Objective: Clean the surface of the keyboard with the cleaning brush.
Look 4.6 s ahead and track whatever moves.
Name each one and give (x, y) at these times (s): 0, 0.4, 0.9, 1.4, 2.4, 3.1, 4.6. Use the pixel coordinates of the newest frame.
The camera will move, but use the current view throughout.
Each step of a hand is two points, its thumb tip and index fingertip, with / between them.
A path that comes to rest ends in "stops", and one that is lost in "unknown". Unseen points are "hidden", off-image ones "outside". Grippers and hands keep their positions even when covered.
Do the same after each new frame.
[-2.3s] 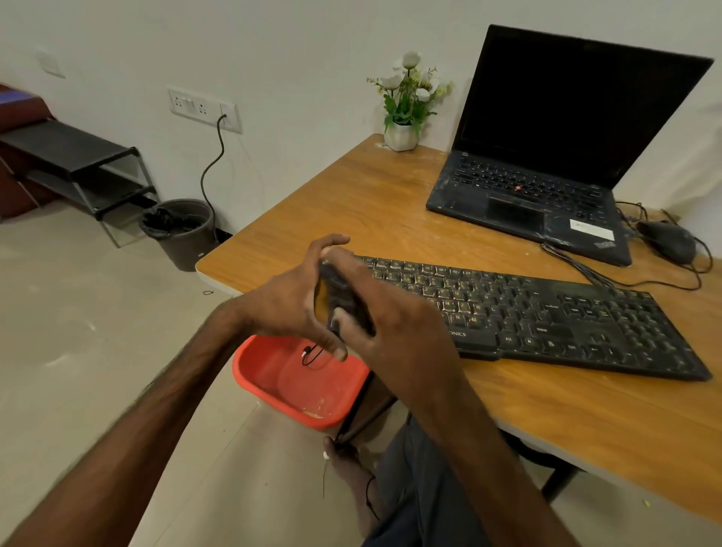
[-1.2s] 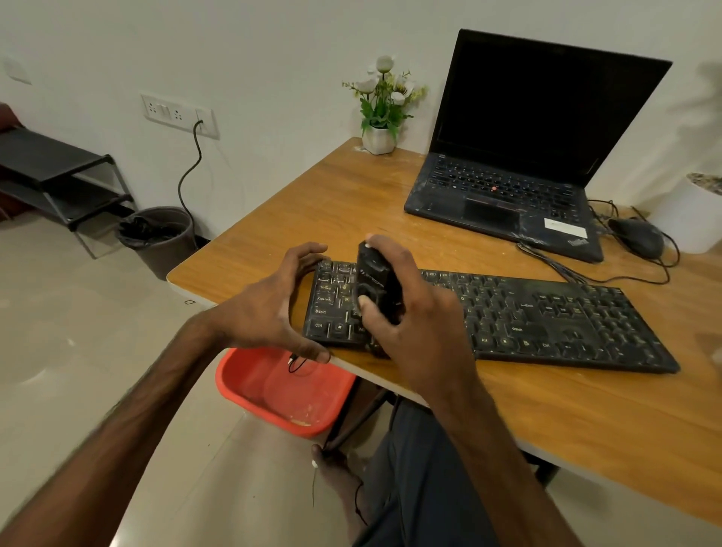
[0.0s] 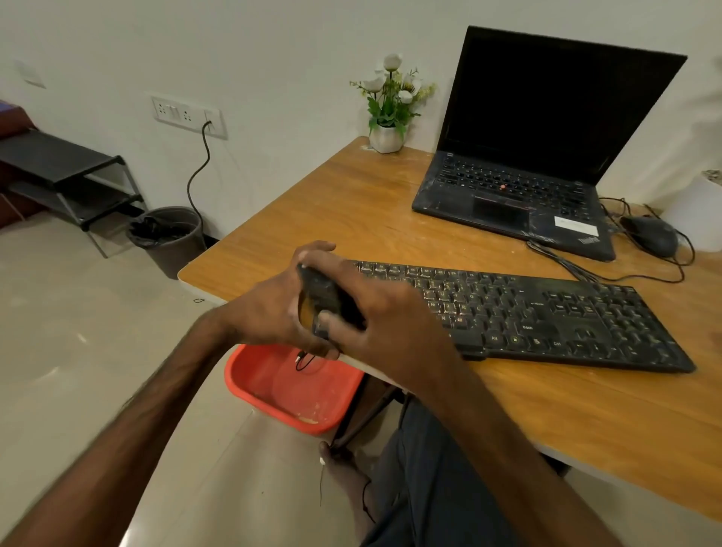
black cleaning brush: (327, 299) (345, 271) (383, 305) (372, 295) (396, 270) (411, 287) (493, 274)
left hand: (336, 355)/(342, 255) (335, 356)/(335, 245) (338, 360)/(336, 243) (340, 359)/(343, 240) (333, 360)/(342, 256) (350, 353)/(339, 244) (352, 358)/(343, 246)
right hand: (321, 311)/(310, 247) (341, 280)/(333, 216) (373, 330)/(381, 257) (365, 312)/(369, 245) (383, 288)/(391, 223) (399, 315)/(406, 242) (476, 300)/(494, 233)

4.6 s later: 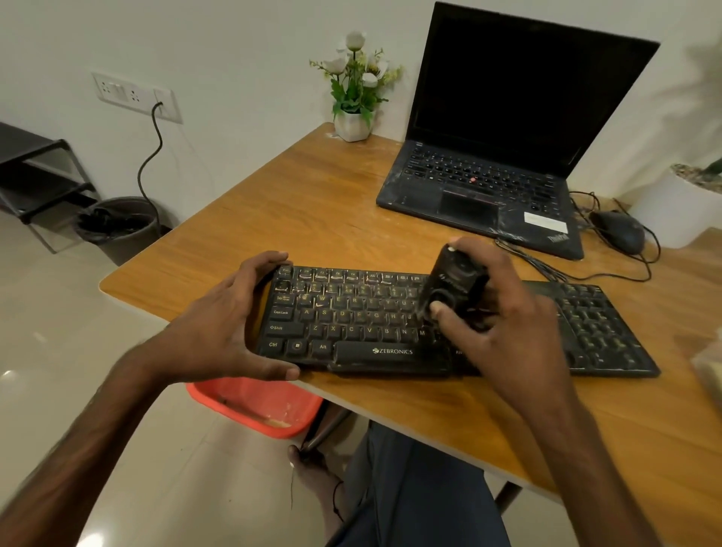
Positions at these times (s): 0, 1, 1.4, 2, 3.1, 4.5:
black cleaning brush: (453, 284) (437, 295) (449, 273) (420, 281) (485, 236) (437, 245)
left hand: (295, 383)/(290, 251) (295, 386)/(291, 250) (294, 386)/(290, 252) (292, 387)/(289, 250) (307, 360)/(299, 235) (301, 389)/(300, 243)
right hand: (435, 313)/(454, 239) (423, 322)/(432, 252) (435, 296)/(445, 229) (413, 308)/(416, 239) (469, 251)/(503, 186) (428, 265)/(437, 198)

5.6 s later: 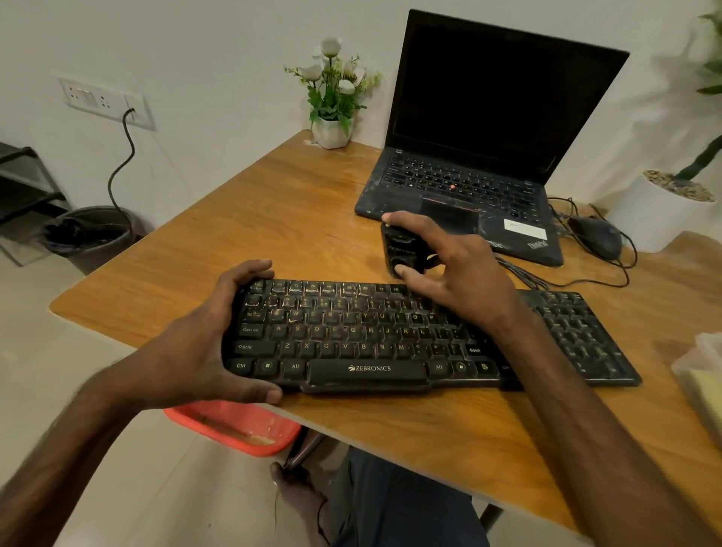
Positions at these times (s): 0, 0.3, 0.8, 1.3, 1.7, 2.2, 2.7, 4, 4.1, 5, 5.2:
black cleaning brush: (404, 249) (407, 245) (382, 264) (401, 244) (383, 262) (381, 247) (358, 262) (352, 268) (373, 244) (390, 244) (395, 242)
right hand: (398, 268)/(397, 206) (400, 266)/(400, 202) (377, 286)/(380, 220) (391, 262)/(397, 197) (377, 280)/(379, 216) (374, 267)/(373, 204) (354, 282)/(349, 217) (350, 288)/(347, 224) (365, 266)/(366, 202) (386, 251)/(408, 200) (393, 243)/(408, 203)

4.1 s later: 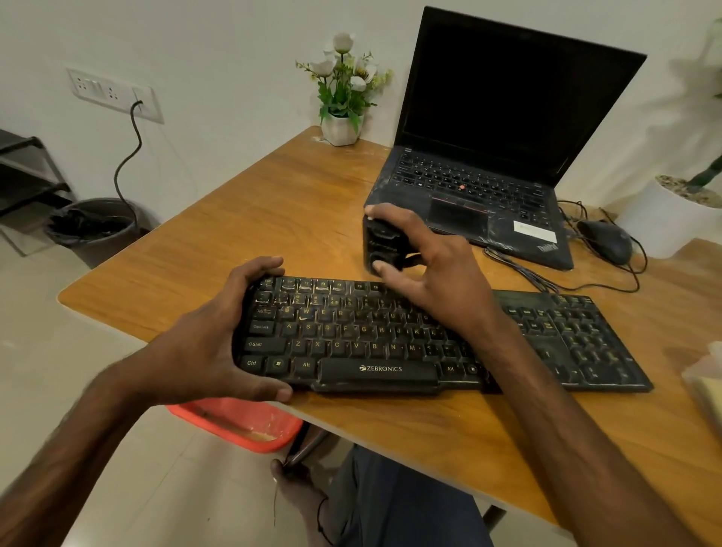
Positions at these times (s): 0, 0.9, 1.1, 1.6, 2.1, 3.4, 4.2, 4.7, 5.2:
black cleaning brush: (385, 242) (402, 243) (407, 242) (386, 245) (340, 251) (301, 287) (314, 277) (310, 293) (326, 276)
right hand: (376, 265)/(380, 200) (398, 250)/(421, 199) (406, 242)/(421, 202) (382, 256)/(402, 200) (335, 275)/(337, 217) (298, 309)/(298, 250) (311, 300)/(312, 241) (309, 315)/(304, 262) (322, 303)/(326, 246)

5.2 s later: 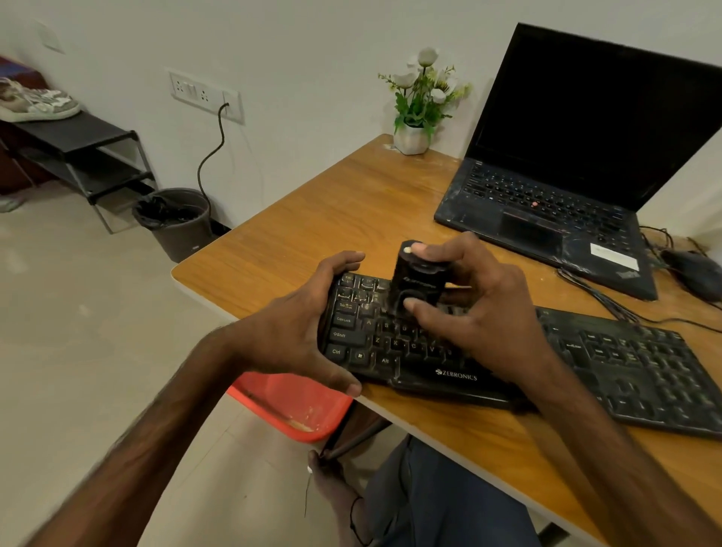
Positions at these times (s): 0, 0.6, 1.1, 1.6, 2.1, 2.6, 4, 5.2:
black cleaning brush: (417, 279) (369, 330) (393, 274) (419, 266) (395, 259) (362, 252) (373, 252) (376, 273)
left hand: (351, 391)/(361, 255) (343, 387)/(360, 250) (346, 390)/(359, 247) (363, 379)/(360, 247) (365, 388)/(362, 247) (332, 386)/(345, 243) (347, 387)/(341, 230) (356, 389)/(361, 243)
right hand: (409, 303)/(422, 250) (363, 342)/(365, 288) (383, 295)/(409, 226) (411, 275)/(425, 244) (381, 276)/(407, 212) (353, 272)/(356, 218) (369, 274)/(375, 217) (374, 292)/(371, 234)

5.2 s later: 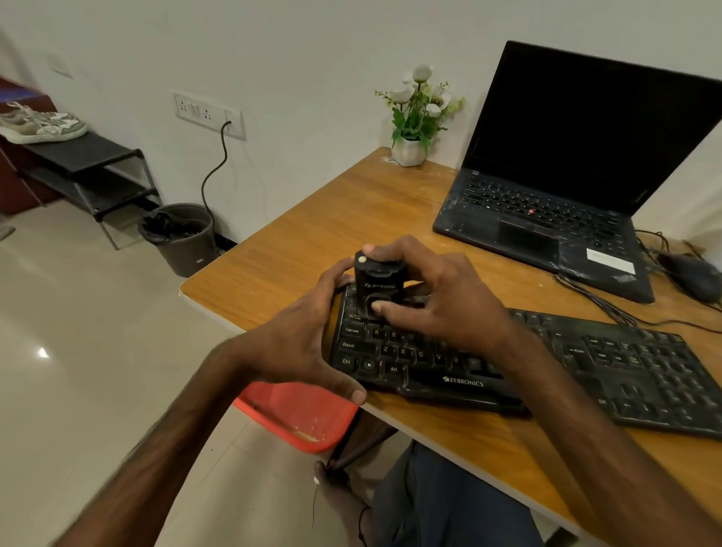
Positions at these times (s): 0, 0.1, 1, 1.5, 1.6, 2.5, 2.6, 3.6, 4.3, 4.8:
black cleaning brush: (379, 285) (392, 272) (408, 256) (391, 269) (380, 277) (424, 264) (414, 270) (444, 253) (473, 267) (488, 259)
left hand: (363, 398)/(365, 256) (364, 398)/(363, 254) (360, 397)/(360, 257) (362, 396)/(362, 256) (362, 397)/(363, 256) (402, 377)/(376, 253) (399, 384)/(377, 255) (392, 396)/(374, 256) stops
right hand: (378, 304)/(374, 248) (386, 292)/(385, 240) (406, 261)/(419, 214) (387, 288)/(397, 225) (377, 292)/(381, 231) (417, 287)/(422, 224) (410, 288)/(413, 227) (439, 272)/(438, 216) (462, 286)/(466, 229) (476, 279)/(494, 223)

